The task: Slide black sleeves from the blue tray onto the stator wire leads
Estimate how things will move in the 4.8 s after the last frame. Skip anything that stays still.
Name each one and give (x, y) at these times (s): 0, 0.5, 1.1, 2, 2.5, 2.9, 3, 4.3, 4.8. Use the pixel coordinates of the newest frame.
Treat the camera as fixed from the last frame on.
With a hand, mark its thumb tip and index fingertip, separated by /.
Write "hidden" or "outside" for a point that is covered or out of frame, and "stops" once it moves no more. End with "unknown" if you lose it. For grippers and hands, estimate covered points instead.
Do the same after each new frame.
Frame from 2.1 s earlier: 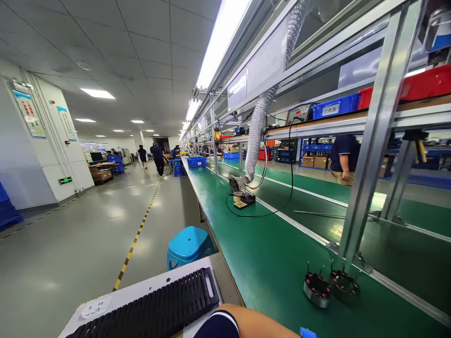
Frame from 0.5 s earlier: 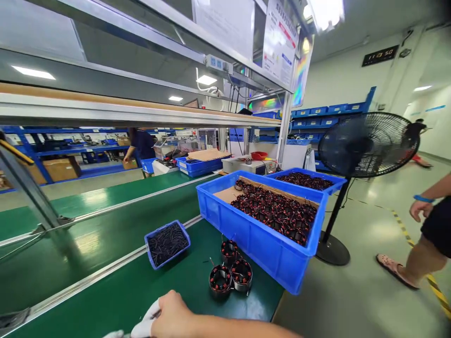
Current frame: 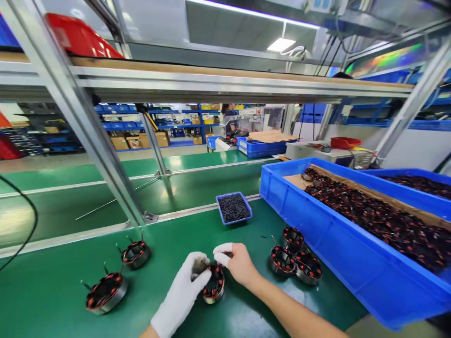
small blue tray of black sleeves: (233, 207) (233, 207) (233, 207) (233, 207) (222, 211) (211, 212) stops
short black sleeve: hidden hidden hidden hidden hidden hidden hidden (194, 250) (208, 252)
left hand: (208, 268)/(209, 262) (201, 257)/(204, 254) (201, 308)/(204, 284) (189, 230)/(193, 227) (217, 245)/(219, 240) (218, 243)/(215, 232) (217, 241)/(214, 231) (192, 256)/(196, 248) (190, 259)/(191, 254)
right hand: (217, 257)/(212, 255) (223, 247)/(217, 242) (215, 285)/(208, 272) (240, 225)/(240, 224) (233, 206)/(231, 208) (241, 215)/(245, 218) (241, 218)/(246, 220) (193, 253)/(190, 254) (214, 251)/(207, 254)

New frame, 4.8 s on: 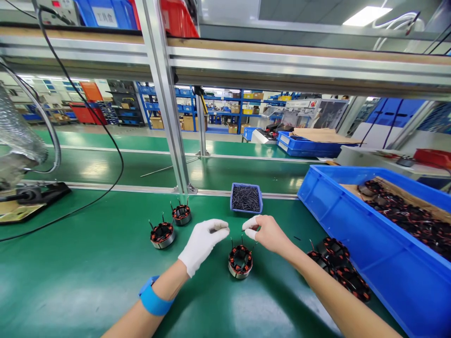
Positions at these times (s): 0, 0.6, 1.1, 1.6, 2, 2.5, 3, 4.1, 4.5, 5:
copper-wound stator with wire leads: (240, 261) (240, 261) (241, 262) (241, 262) (241, 262) (242, 263) (241, 262) (184, 230) stops
copper-wound stator with wire leads: (316, 262) (316, 262) (316, 262) (316, 262) (316, 262) (316, 262) (316, 262) (240, 272) stops
short black sleeve: (243, 231) (242, 236) (243, 239) (244, 242) (244, 242) hidden hidden hidden hidden hidden
short black sleeve: (297, 238) (297, 238) hidden hidden hidden (261, 243) (255, 247) hidden hidden hidden
left hand: (229, 231)/(229, 228) (233, 235)/(234, 232) (235, 245)/(240, 235) (222, 225)/(225, 221) (224, 229)/(225, 225) (240, 282)/(243, 239) (242, 287)/(244, 238) (237, 291)/(236, 249) (235, 291)/(238, 251) (231, 294)/(241, 255)
right hand: (249, 232)/(242, 232) (248, 233)/(242, 237) (250, 240)/(242, 245) (307, 229)/(305, 229) (299, 230)/(297, 230) (262, 239)/(262, 238) (256, 246)/(254, 243) (252, 213)/(248, 213) (232, 210)/(231, 212) (251, 233)/(249, 231)

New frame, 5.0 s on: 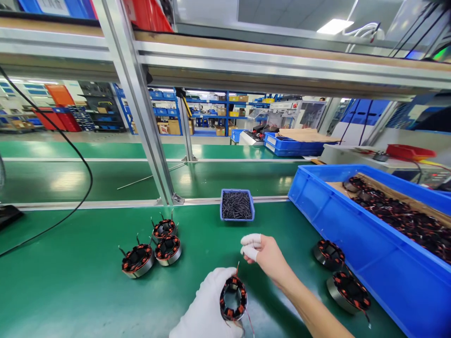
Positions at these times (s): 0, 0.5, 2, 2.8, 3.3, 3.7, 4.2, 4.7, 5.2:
copper-wound stator with wire leads: (233, 299) (234, 298) (235, 297) (236, 298) (237, 299) (236, 299) (238, 297) (237, 300) (236, 290)
left hand: (225, 325)/(234, 273) (223, 320)/(237, 273) (225, 324)/(237, 273) (225, 328)/(240, 275) (223, 326)/(239, 274) (225, 326)/(239, 272) (238, 330)/(234, 252) (241, 337)/(234, 255) (232, 295)/(240, 264)
right hand: (243, 247)/(242, 243) (244, 258)/(241, 254) (245, 259)/(240, 251) (243, 265)/(246, 270) (251, 254)/(248, 259) (249, 271)/(246, 274) (243, 271)/(248, 281) (252, 282)/(251, 291) (250, 276)/(244, 276)

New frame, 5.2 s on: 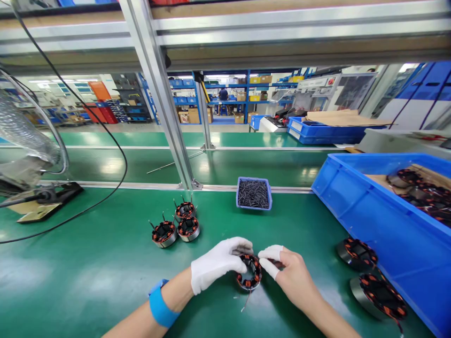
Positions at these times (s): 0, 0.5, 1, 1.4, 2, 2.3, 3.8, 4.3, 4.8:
copper-wound stator with wire leads: (248, 271) (250, 283) (252, 287) (253, 291) (253, 289) (256, 275) hidden hidden (250, 269)
left hand: (244, 275)/(253, 249) (254, 262)/(254, 263) (247, 264)/(253, 266) (246, 277)/(252, 279) (239, 262)/(256, 255) (258, 307)/(263, 249) unknown
right hand: (263, 261)/(257, 260) (259, 266)/(252, 263) (259, 267)/(250, 266) (257, 270)/(248, 268) (270, 259)/(260, 261) (295, 314)/outside unknown

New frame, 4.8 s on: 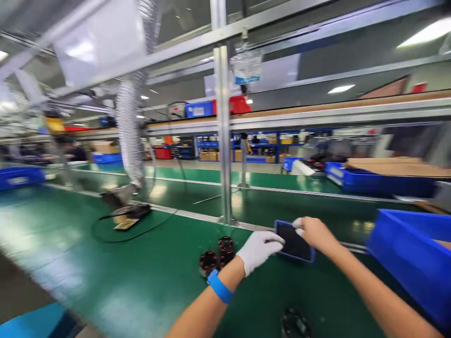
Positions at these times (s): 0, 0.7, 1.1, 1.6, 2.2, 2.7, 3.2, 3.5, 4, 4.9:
short black sleeve: hidden hidden hidden (319, 304) (314, 305) (313, 306) stops
left hand: (283, 249)/(288, 244) (292, 233)/(290, 231) (293, 232)/(289, 230) (296, 232)/(292, 231) (296, 277)/(291, 276) (296, 285)/(292, 285) (297, 287)/(293, 286) (299, 290)/(294, 288) (297, 285)/(292, 284) (301, 297)/(299, 297)

